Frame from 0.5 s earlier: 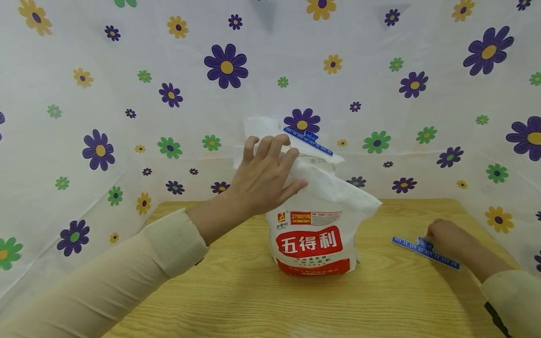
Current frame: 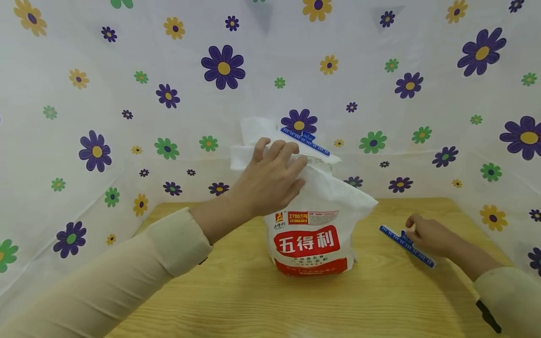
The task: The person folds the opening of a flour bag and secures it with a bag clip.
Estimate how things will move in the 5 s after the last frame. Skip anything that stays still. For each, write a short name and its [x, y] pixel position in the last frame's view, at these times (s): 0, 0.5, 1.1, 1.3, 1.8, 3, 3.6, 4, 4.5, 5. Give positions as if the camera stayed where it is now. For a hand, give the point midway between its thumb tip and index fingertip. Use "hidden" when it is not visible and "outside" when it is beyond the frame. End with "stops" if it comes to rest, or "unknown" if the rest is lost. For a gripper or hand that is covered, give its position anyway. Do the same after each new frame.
blue bag clip: [407, 245] [396, 238] [390, 214] [389, 208] [381, 183] [381, 204] [378, 204] [376, 201] [366, 197] [354, 193]
left hand: [294, 171] [303, 177] [313, 176] [314, 175] [312, 175] [309, 175] [297, 164] [294, 163] [293, 164] [286, 164]
right hand: [389, 229] [378, 226] [374, 207] [374, 200] [375, 181] [371, 193] [369, 194] [368, 193] [358, 190] [349, 186]

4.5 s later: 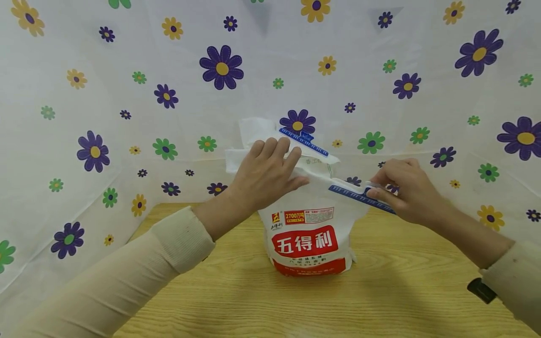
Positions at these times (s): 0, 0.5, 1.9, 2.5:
blue bag clip: [363, 197] [353, 194] [325, 185] [326, 179]
right hand: [356, 190] [347, 186] [319, 175] [317, 166]

